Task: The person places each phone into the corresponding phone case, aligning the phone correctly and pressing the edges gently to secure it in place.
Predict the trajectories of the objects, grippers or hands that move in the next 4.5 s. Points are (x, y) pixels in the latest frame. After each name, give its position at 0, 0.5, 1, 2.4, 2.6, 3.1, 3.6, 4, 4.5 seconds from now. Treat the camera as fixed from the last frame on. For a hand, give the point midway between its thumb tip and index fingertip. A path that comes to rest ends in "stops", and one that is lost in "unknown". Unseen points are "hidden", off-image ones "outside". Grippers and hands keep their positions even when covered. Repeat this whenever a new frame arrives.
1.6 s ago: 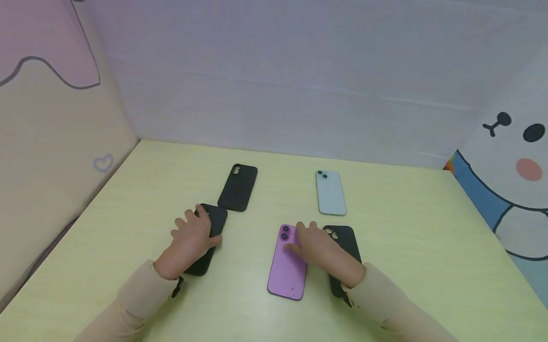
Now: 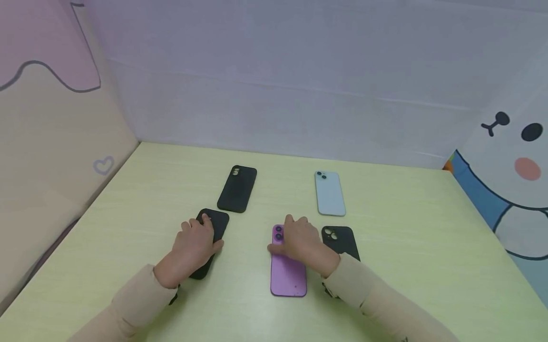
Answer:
purple phone: (289, 260) (288, 260) (289, 259) (287, 254) (286, 254) (285, 253) (285, 252) (288, 246) (289, 234)
left hand: (212, 229) (221, 219) (235, 203) (237, 196) (237, 195) (234, 195) (228, 191) (228, 187) (230, 185)
right hand: (278, 240) (277, 239) (275, 238) (291, 234) (293, 232) (288, 230) (290, 228) (294, 222) (298, 212)

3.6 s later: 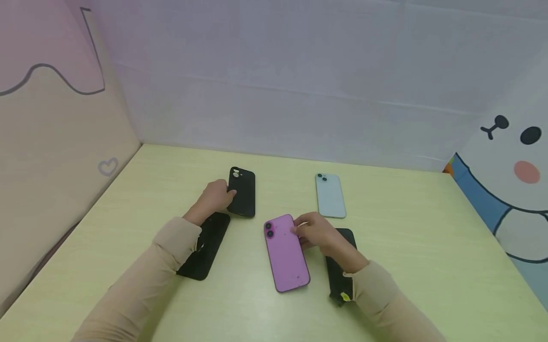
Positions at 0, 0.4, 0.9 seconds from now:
purple phone: (286, 253) (288, 247) (289, 235)
right hand: (291, 228) (295, 223) (298, 213)

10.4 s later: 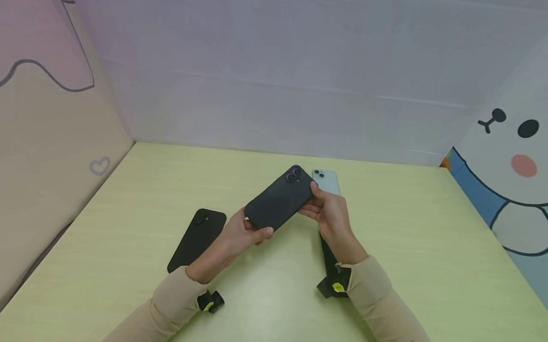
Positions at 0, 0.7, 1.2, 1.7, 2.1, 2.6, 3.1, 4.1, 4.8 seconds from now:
black phone case with vertical camera cutout: (280, 199) (280, 199) (278, 200) (279, 202) (278, 202) (276, 202) (277, 203) (280, 212) (277, 221)

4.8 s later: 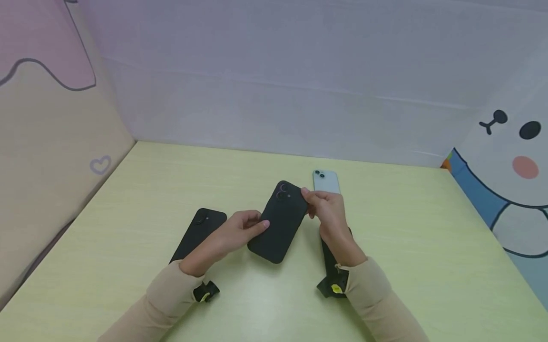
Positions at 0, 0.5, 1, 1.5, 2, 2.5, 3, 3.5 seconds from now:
black phone case with vertical camera cutout: (278, 221) (277, 225) (275, 214) (275, 199) (276, 207) (274, 207) (273, 199) (277, 203)
left hand: (266, 227) (267, 217) (263, 207) (261, 198) (255, 189) (249, 189) (244, 187) (250, 185)
right hand: (300, 193) (295, 194) (290, 198) (287, 205) (290, 206) (289, 205) (293, 205) (299, 200)

